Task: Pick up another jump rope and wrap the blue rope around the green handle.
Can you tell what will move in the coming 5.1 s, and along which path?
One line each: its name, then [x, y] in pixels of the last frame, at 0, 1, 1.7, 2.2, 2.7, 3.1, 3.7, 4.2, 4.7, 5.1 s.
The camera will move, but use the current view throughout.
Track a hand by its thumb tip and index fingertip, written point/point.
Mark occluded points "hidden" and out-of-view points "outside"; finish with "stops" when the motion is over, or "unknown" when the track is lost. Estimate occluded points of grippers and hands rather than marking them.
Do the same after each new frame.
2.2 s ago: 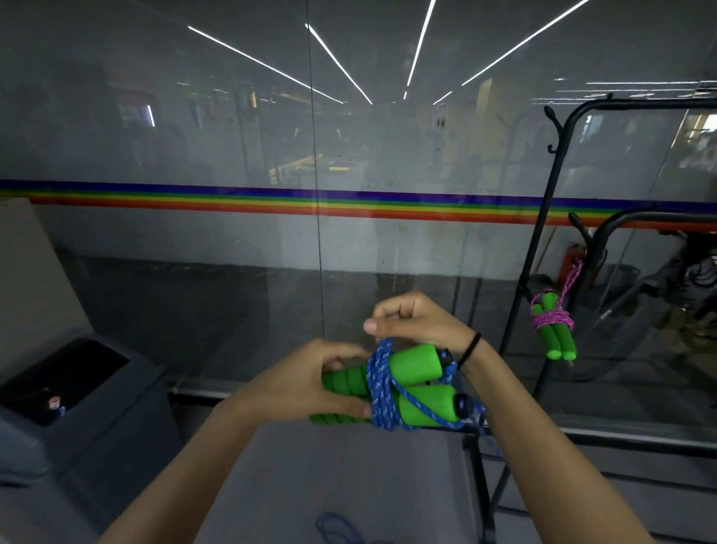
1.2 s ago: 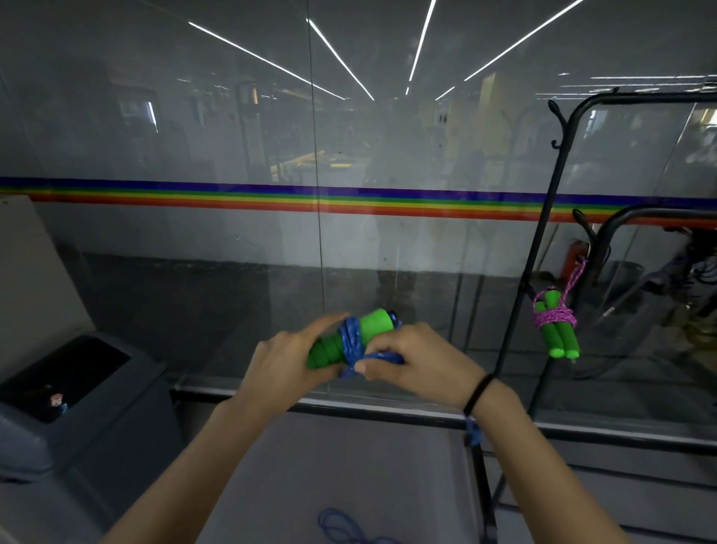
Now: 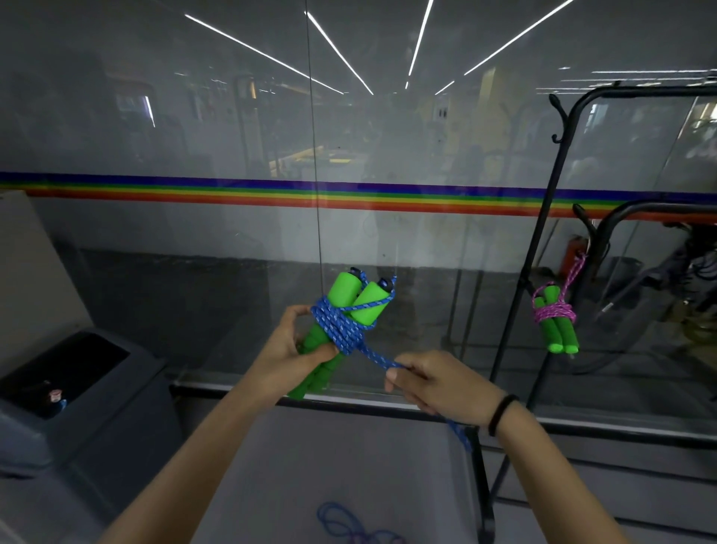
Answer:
blue jump rope with green handles: [338, 326] [402, 386] [410, 401] [386, 352] [397, 360] [371, 344] [363, 313] [354, 308] [363, 308] [367, 309]
left hand: [337, 350]/[323, 314] [387, 405]/[402, 364] [412, 427]/[413, 365] [401, 367]/[381, 331] [400, 376]/[401, 332] [409, 373]/[388, 338] [391, 340]/[354, 303] [365, 319]/[344, 303] [362, 315]/[347, 301] [368, 320]/[354, 295]
right hand: [385, 369]/[389, 391] [383, 337]/[379, 341] [389, 339]/[387, 333] [370, 289]/[373, 282] [358, 300]/[350, 302] [356, 297]/[346, 293] [371, 292]/[359, 271] [376, 305]/[367, 283] [385, 309]/[380, 288] [381, 314]/[378, 308]

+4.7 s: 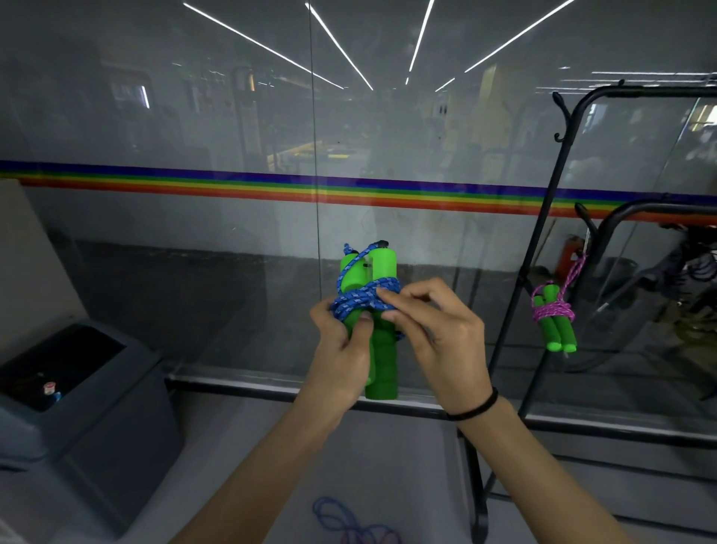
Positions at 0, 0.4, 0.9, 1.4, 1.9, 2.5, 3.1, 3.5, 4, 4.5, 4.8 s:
blue jump rope with green handles: [367, 303] [372, 304] [375, 310] [376, 319] [378, 315] [372, 320] [378, 334] [384, 336] [383, 348] [395, 363] [392, 365]
left hand: [366, 310]/[350, 296] [372, 316]/[359, 289] [378, 323]/[363, 300] [375, 327]/[361, 311] [385, 316]/[367, 307] [365, 319]/[355, 312] [374, 327]/[366, 318] [391, 343]/[376, 313] [398, 383]/[379, 333] [411, 372]/[415, 382] [403, 372]/[414, 375]
right hand: [390, 305]/[384, 283] [385, 309]/[383, 303] [391, 316]/[385, 294] [390, 322]/[396, 314] [396, 317]/[400, 309] [379, 339]/[377, 319] [384, 322]/[383, 318] [408, 297]/[405, 291] [436, 274]/[432, 267] [404, 288]/[402, 278] [406, 282]/[403, 274]

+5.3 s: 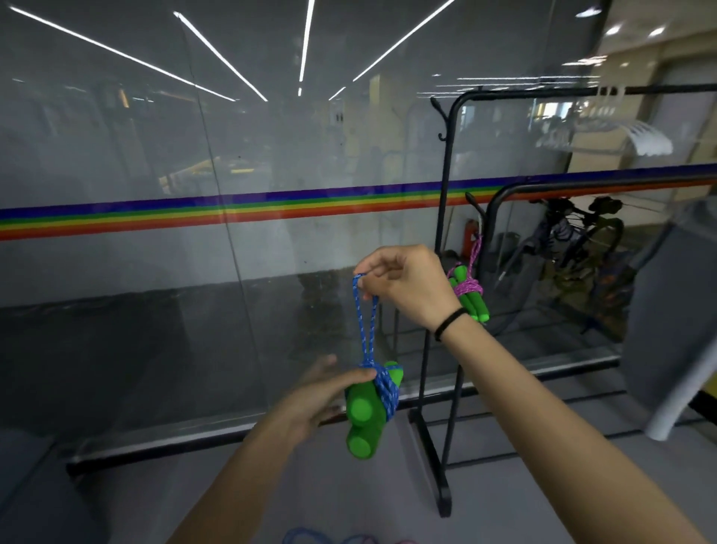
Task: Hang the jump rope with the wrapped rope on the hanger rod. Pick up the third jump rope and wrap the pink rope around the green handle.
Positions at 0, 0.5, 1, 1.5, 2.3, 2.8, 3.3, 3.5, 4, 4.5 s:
blue jump rope with green handles: [375, 395] [411, 325] [443, 249] [453, 234] [450, 251] [434, 275] hidden hidden hidden hidden
left hand: [381, 376]/[354, 360] [417, 270]/[421, 274] [448, 211]/[446, 209] [461, 201]/[464, 196] [394, 241]/[402, 236] [326, 379]/[334, 376] outside/[330, 540] outside outside outside
right hand: [363, 280]/[358, 278] [427, 249]/[420, 242] [467, 203]/[469, 201] [481, 189]/[479, 190] [466, 221]/[464, 226] [369, 374]/[364, 378] outside outside outside outside

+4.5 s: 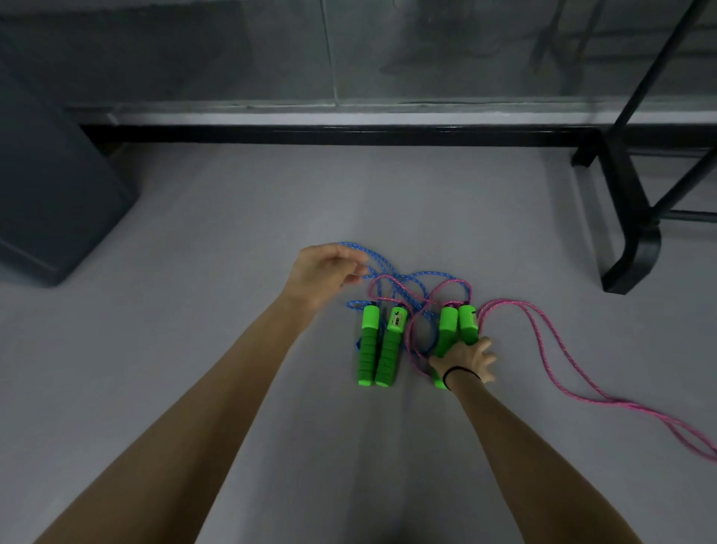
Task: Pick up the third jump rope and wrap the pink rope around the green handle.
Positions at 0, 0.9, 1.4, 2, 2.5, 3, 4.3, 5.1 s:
pink jump rope with green handles: [456, 340] [374, 283] [342, 267] [307, 260] [313, 273] [308, 160] hidden hidden
left hand: [347, 265]/[364, 261] [395, 285]/[401, 283] [365, 294]/[368, 271] [324, 287]/[333, 266] [329, 306]/[335, 284] [322, 196]/[327, 158] unknown
right hand: [428, 361]/[462, 351] [419, 252]/[426, 250] [477, 159]/[473, 179] [454, 225]/[445, 235] [455, 304]/[446, 278] [418, 122]/[426, 126] unknown

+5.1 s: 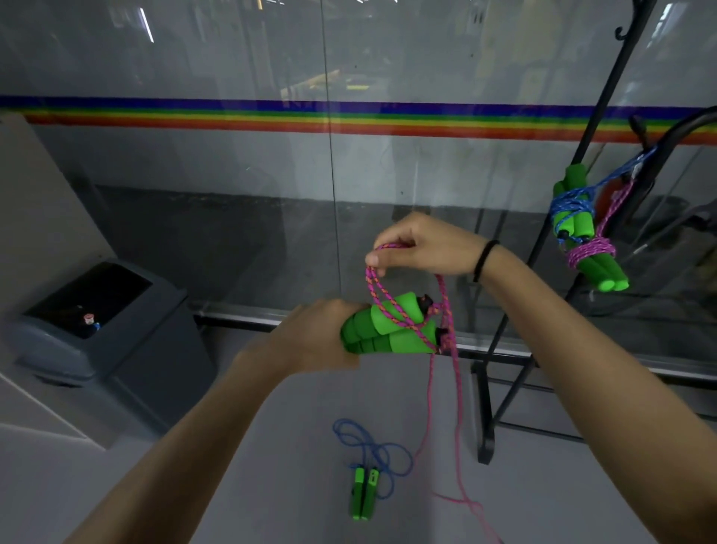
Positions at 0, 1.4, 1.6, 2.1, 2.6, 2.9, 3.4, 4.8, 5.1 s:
pink jump rope with green handles: [387, 328] [374, 336] [385, 339] [359, 273] [343, 292] [373, 340] [382, 279] [339, 255] [327, 253]
left hand: [358, 357]/[372, 334] [355, 360]/[363, 317] [367, 373]/[365, 337] [372, 317]/[350, 252] [342, 336]/[336, 272] [354, 381]/[370, 323] [374, 332]/[364, 283] [350, 302]/[314, 248] [342, 294]/[306, 240]
right hand: [359, 260]/[373, 276] [352, 301]/[363, 298] [363, 294]/[368, 294] [380, 287]/[390, 326] [356, 315]/[369, 311] [348, 316]/[357, 305] [369, 280]/[388, 294] [354, 270]/[362, 291] [339, 280]/[347, 312]

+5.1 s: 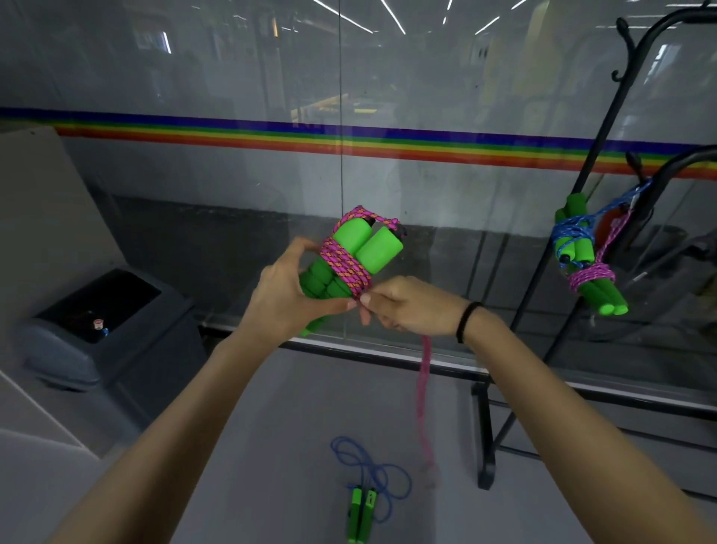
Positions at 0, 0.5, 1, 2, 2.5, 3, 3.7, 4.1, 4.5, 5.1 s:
pink jump rope with green handles: [347, 267] [390, 340] [362, 255] [388, 348] [358, 273] [361, 264] [374, 250] [371, 239] [365, 241] [374, 264]
left hand: [361, 305]/[327, 254] [374, 370]/[389, 317] [381, 292]/[355, 269] [374, 378]/[376, 334] [375, 314]/[341, 277] [381, 297]/[339, 256] [398, 297]/[355, 242] [395, 287]/[363, 236] [386, 292]/[354, 238] [378, 311]/[361, 249]
right hand: [357, 292]/[363, 322] [376, 279]/[383, 283] [386, 277]/[395, 312] [371, 303]/[371, 300] [386, 286]/[387, 311] [386, 298]/[373, 296] [394, 237]/[385, 242] [396, 232]/[398, 223] [383, 242]/[375, 236] [382, 274]/[389, 258]

